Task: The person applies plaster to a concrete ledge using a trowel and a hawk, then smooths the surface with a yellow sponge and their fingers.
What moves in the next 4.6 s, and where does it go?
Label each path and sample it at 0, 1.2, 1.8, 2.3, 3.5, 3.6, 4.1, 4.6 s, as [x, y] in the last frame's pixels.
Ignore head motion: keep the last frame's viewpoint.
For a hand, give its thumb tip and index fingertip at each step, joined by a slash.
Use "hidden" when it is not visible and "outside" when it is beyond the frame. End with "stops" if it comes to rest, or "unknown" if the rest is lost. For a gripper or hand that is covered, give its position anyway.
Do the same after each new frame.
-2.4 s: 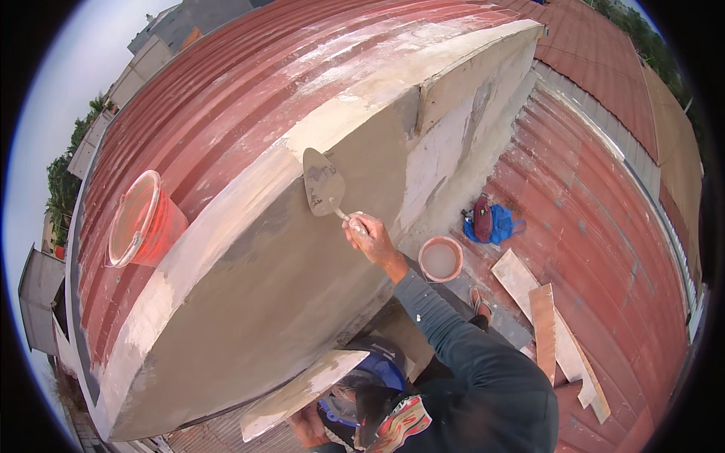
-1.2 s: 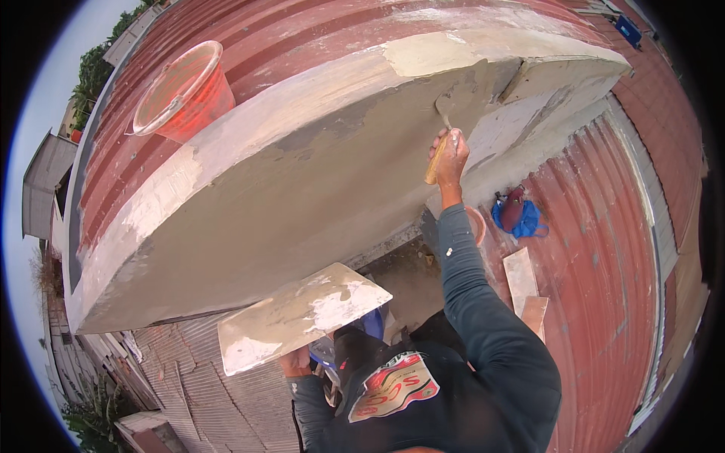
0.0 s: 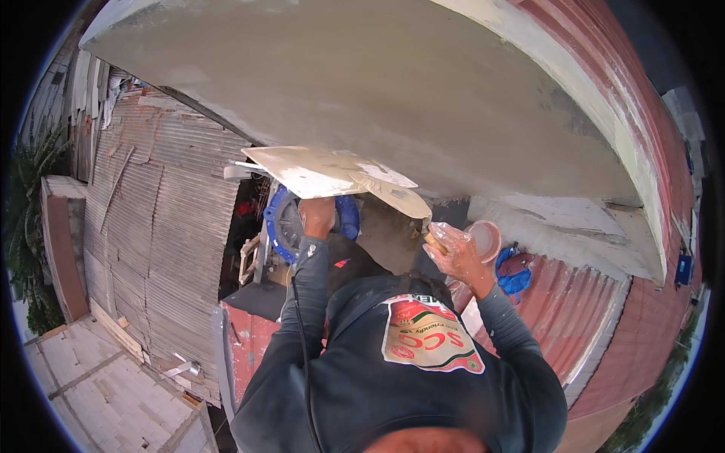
pointed trowel with wooden handle: [410, 205] [517, 132] [446, 146] [439, 148] [424, 187] [426, 187] [450, 177] [425, 203]
rectangular plastering hawk: [326, 172] [318, 220] [321, 232] [327, 231] [361, 192] [374, 190] [370, 176] [371, 163]
left hand: [329, 185]/[328, 178] [292, 225]/[296, 212] [294, 237]/[298, 224] [304, 237]/[309, 224] [374, 204]/[373, 196] [383, 203]/[381, 191] [388, 175]/[377, 168] [381, 166]/[368, 162]
right hand: [430, 247]/[432, 228] [530, 171]/[533, 167] [457, 171]/[461, 168] [450, 169]/[454, 166] [439, 229]/[426, 229] [448, 212]/[432, 216] [443, 223]/[439, 220] [417, 241]/[425, 229]

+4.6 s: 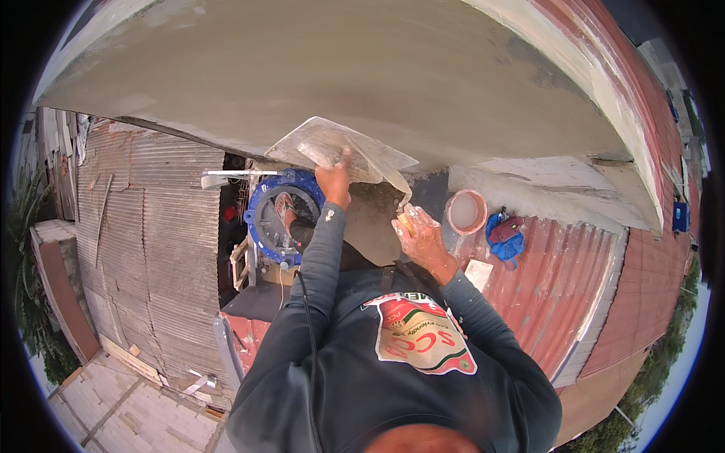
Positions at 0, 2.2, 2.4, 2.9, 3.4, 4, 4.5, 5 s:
pointed trowel with wooden handle: [398, 185] [448, 150] [431, 148] [420, 126] [431, 144] [401, 154] [406, 141] [398, 144]
rectangular plastering hawk: [338, 151] [376, 178] [372, 196] [347, 199] [344, 194] [381, 203] [357, 211] [340, 210]
left hand: [348, 152]/[334, 150] [384, 183]/[364, 164] [380, 202]/[370, 180] [340, 207]/[347, 189] [341, 182]/[345, 176] [382, 195]/[387, 188] [349, 209]/[353, 201] [327, 215]/[329, 199]
right hand: [395, 226]/[401, 212] [492, 172]/[484, 153] [466, 168]/[461, 154] [437, 154]/[441, 153] [453, 169]/[452, 159] [427, 173]/[427, 164] [425, 162]/[429, 158] [416, 165]/[419, 159]

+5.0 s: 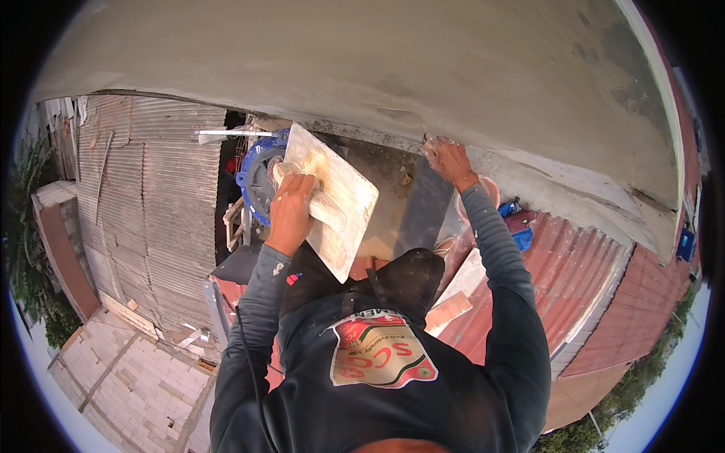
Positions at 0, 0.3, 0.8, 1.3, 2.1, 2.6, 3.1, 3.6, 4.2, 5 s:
pointed trowel with wooden handle: [410, 119] [421, 97] [458, 100] [544, 79] [362, 80] [384, 70] [390, 100] [410, 122] [343, 175] [343, 151]
rectangular plastering hawk: [327, 200] [322, 204] [312, 202] [308, 194] [254, 207] [263, 199] [269, 202] [276, 181] [300, 144] [294, 148]
left hand: [312, 204]/[315, 186] [309, 208]/[309, 191] [304, 203]/[302, 187] [297, 195]/[296, 180] [265, 209]/[254, 194] [271, 203]/[259, 188] [276, 208]/[264, 192] [276, 201]/[272, 185] [294, 166]/[298, 152] [295, 166]/[292, 154]
right hand: [428, 148]/[433, 140] [436, 133]/[441, 127] [474, 144]/[479, 130] [543, 150]/[553, 124] [380, 119]/[387, 115] [400, 114]/[408, 100] [402, 126]/[410, 120] [413, 159]/[421, 137] [380, 221]/[382, 198] [385, 195]/[365, 201]

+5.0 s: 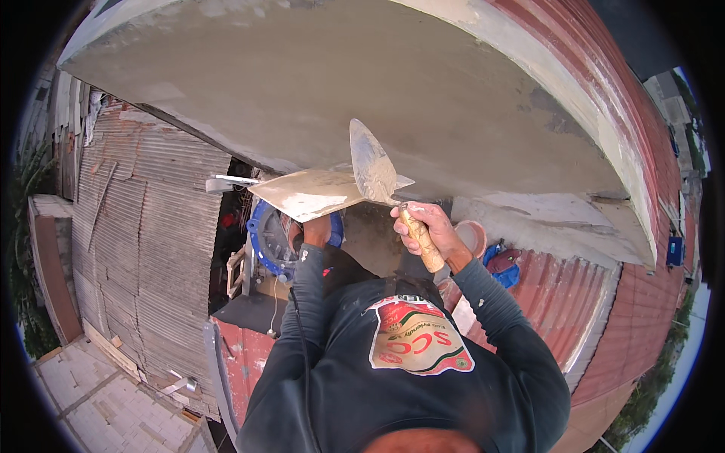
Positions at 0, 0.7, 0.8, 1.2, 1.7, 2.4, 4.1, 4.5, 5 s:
pointed trowel with wooden handle: [378, 181] [380, 163] [373, 176] [367, 188] [403, 189] [390, 178] [379, 149] [360, 143] [388, 145]
rectangular plastering hawk: [321, 190] [313, 180] [322, 179] [309, 173] [294, 191] [307, 201] [288, 231] stops
left hand: [320, 206]/[318, 195] [334, 182]/[314, 181] [339, 181]/[312, 180] [328, 175]/[295, 182] [300, 197]/[289, 189] [318, 200]/[308, 198] [293, 230]/[286, 231] stops
right hand: [408, 210]/[392, 217] [381, 208]/[387, 195] [370, 209]/[377, 195] [363, 225]/[370, 216] [431, 228]/[427, 206] [409, 213]/[410, 196] [396, 178]/[398, 171] [379, 173]/[382, 168] [405, 172]/[408, 162]

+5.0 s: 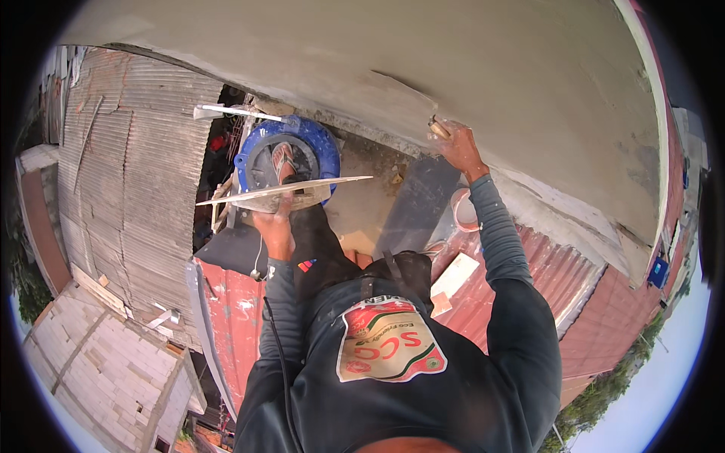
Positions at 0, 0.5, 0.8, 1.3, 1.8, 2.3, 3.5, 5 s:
pointed trowel with wooden handle: [417, 97] [425, 87] [422, 103] [503, 94] [598, 134] [461, 64] [203, 6] [361, 83]
rectangular plastering hawk: [283, 191] [289, 188] [292, 185] [301, 159] [282, 166] [273, 180] [258, 220] [243, 189]
left hand: [289, 193]/[279, 191] [294, 188]/[284, 185] [296, 187]/[284, 182] [309, 166]/[287, 154] [287, 174]/[264, 160] [292, 185]/[274, 178] [268, 225]/[253, 221] [247, 199]/[233, 190]
right hand: [433, 136]/[438, 123] [441, 131]/[446, 113] [435, 141]/[442, 132] [486, 174]/[507, 142] [553, 167]/[559, 148] [459, 143]/[478, 117] [213, 26]/[224, 28] [389, 154]/[388, 124]

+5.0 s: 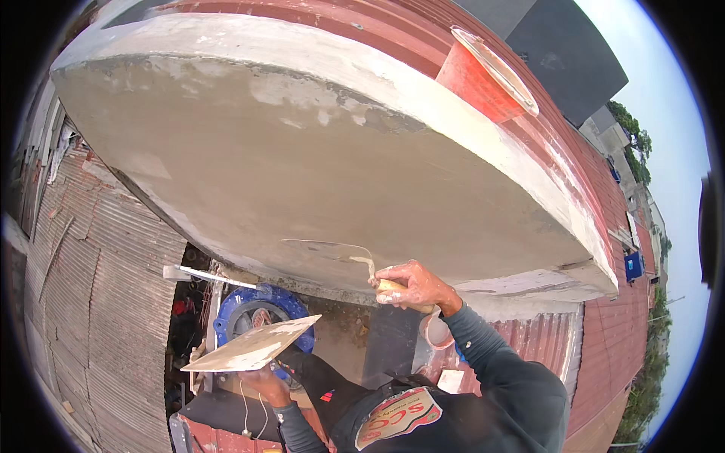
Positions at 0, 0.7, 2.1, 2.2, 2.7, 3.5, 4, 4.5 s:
pointed trowel with wooden handle: [349, 255] [542, 307] [622, 145] [639, 174] [585, 361] [451, 403] [428, 389] [436, 394]
rectangular plastering hawk: [254, 345] [473, 274] [337, 350] [355, 344] [434, 334] [442, 339] [430, 330] [439, 329]
orange bucket with wire handle: [487, 77] [487, 77] [566, 80] [592, 111] [582, 330] [469, 371] [454, 359] [456, 350]
left hand: [260, 353]/[243, 347] [459, 310]/[455, 276] [341, 370]/[329, 351] [359, 363]/[349, 344] [431, 348]/[431, 331] [442, 347]/[440, 336] [433, 337]/[431, 325] [428, 339]/[436, 328]
right hand: [378, 298]/[370, 279] [522, 349]/[524, 334] [600, 132]/[602, 132] [623, 172]/[624, 169] [569, 370]/[573, 367] [449, 393]/[448, 392] [432, 386]/[431, 384] [431, 387]/[431, 389]

